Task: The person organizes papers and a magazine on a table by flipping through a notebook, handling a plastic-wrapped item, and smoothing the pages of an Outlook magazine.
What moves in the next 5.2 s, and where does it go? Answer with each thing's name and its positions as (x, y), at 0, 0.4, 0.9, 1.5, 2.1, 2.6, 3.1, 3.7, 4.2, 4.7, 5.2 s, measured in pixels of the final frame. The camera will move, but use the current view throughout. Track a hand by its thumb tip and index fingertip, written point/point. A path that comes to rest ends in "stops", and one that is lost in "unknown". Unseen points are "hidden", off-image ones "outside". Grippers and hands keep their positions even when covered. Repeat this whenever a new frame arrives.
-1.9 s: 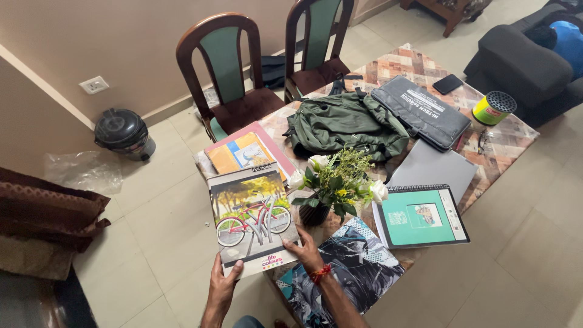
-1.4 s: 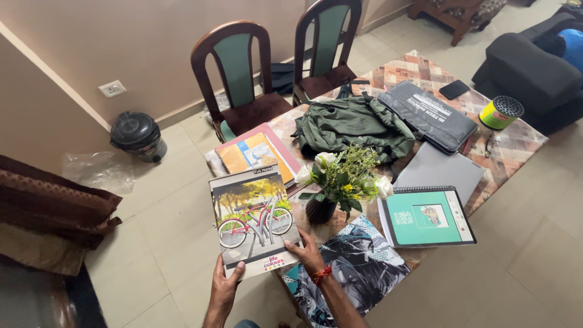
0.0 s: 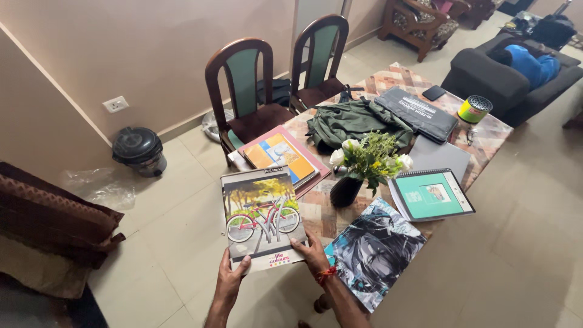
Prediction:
notebook with red bicycle cover: (261, 220) (257, 219) (257, 203) (262, 181) (268, 169) (269, 157) (271, 161) (273, 160) (275, 162) stops
left hand: (248, 256)/(243, 245) (241, 256)/(238, 243) (237, 234)/(237, 225) (246, 209)/(243, 201) (254, 195)/(249, 185) (251, 179)/(249, 170) (254, 183)/(252, 173) (263, 180)/(257, 171) (270, 178)/(267, 174) (277, 184)/(276, 184) (279, 188)/(277, 187)
right hand: (292, 241)/(293, 226) (285, 243)/(287, 227) (283, 224)/(285, 210) (288, 198)/(288, 189) (294, 184)/(294, 176) (290, 173)/(291, 166) (292, 178)/(296, 171) (293, 173)/(300, 166) (297, 166)/(305, 161) (304, 162)/(315, 158) (301, 166)/(313, 160)

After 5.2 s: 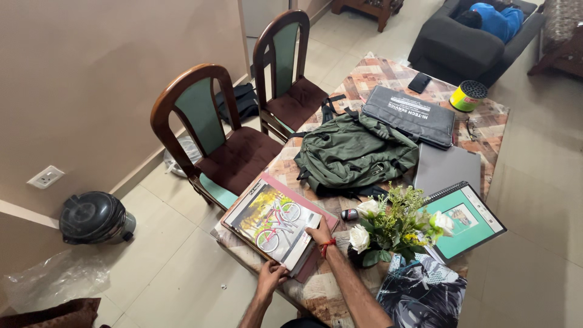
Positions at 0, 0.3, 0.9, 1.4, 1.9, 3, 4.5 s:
left hand: (285, 263)/(281, 257) (292, 265)/(283, 255) (295, 271)/(286, 255) (291, 273)/(284, 257) (275, 275)/(270, 261) (251, 271)/(247, 256) (230, 292)/(225, 276)
right hand: (302, 226)/(313, 211) (300, 230)/(312, 210) (301, 232)/(316, 206) (301, 233)/(318, 207) (305, 235)/(324, 214) (295, 256)/(303, 236) (294, 275)/(301, 249)

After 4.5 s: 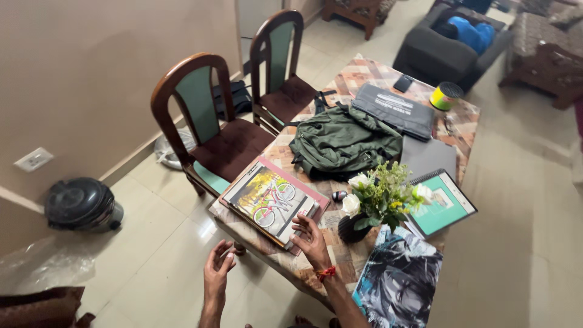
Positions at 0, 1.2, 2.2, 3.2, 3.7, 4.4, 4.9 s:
left hand: (230, 255)/(225, 242) (270, 282)/(261, 270) (277, 324)/(269, 309) (323, 327)/(313, 312) (343, 326)/(330, 311) outside outside/(372, 318)
right hand: (291, 237)/(297, 216) (328, 249)/(325, 231) (345, 287)/(341, 265) (388, 286)/(380, 266) (407, 285)/(398, 263) (429, 313)/(421, 289) (452, 315)/(446, 291)

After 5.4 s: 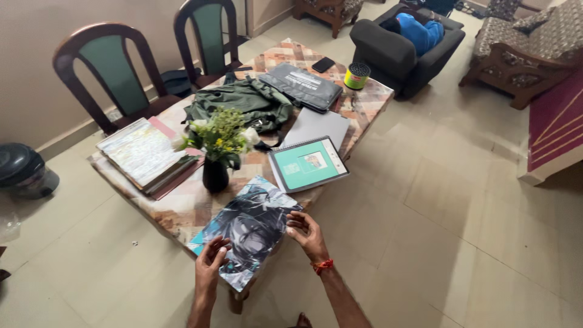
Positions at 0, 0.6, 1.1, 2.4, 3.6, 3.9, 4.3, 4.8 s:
left hand: (224, 249)/(221, 237) (259, 243)/(254, 231) (267, 233)/(263, 223) (274, 194)/(272, 187) (315, 194)/(310, 187) (330, 194)/(324, 187) (328, 188)/(323, 183) (318, 178)/(313, 173)
right hand: (288, 230)/(291, 213) (325, 223)/(325, 207) (333, 211)/(333, 196) (336, 186)/(338, 175) (372, 176)/(370, 166) (376, 175)/(374, 165) (370, 167)/(368, 157) (360, 149)/(357, 141)

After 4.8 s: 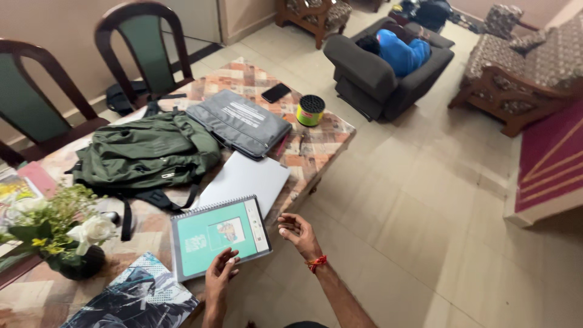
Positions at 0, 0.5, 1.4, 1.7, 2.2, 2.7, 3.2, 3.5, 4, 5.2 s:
left hand: (231, 260)/(230, 249) (205, 265)/(202, 257) (217, 268)/(210, 264) (227, 263)/(218, 262) (252, 249)/(238, 253) (252, 250)/(239, 251) (254, 250)/(233, 243) (262, 261)/(238, 249) (261, 263)/(240, 249) (251, 264)/(240, 261)
right hand: (282, 230)/(283, 216) (251, 209)/(249, 196) (227, 202)/(219, 193) (225, 212)/(218, 202) (234, 221)/(223, 203) (239, 215)/(229, 198) (240, 215)/(227, 194) (241, 214)/(226, 193) (241, 213)/(226, 192) (247, 221)/(241, 202)

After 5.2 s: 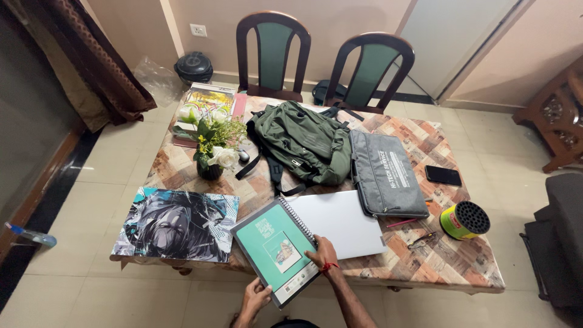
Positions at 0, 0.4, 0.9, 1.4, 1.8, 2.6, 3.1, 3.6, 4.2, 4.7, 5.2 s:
teal spiral notebook: (278, 250) (276, 248) (273, 250) (271, 251) (272, 248) (274, 252) (272, 255) (271, 258) (269, 267) (256, 269) (218, 281)
left hand: (273, 283)/(270, 271) (272, 282)/(270, 267) (266, 280)/(257, 264) (259, 277)/(252, 263) (254, 273)/(253, 265) (253, 277)/(247, 262) (250, 280)/(243, 266) (249, 285)/(243, 273) (246, 295)/(236, 282) (234, 298)/(226, 284) (194, 311)/(189, 300)
right hand: (304, 251)/(315, 234) (303, 247)/(314, 232) (295, 250)/(307, 239) (295, 258)/(302, 237) (296, 259)/(301, 239) (300, 265)/(313, 245) (299, 272)/(312, 250) (303, 276)/(312, 251) (302, 282)/(306, 256) (288, 284)/(293, 257) (248, 295)/(254, 266)

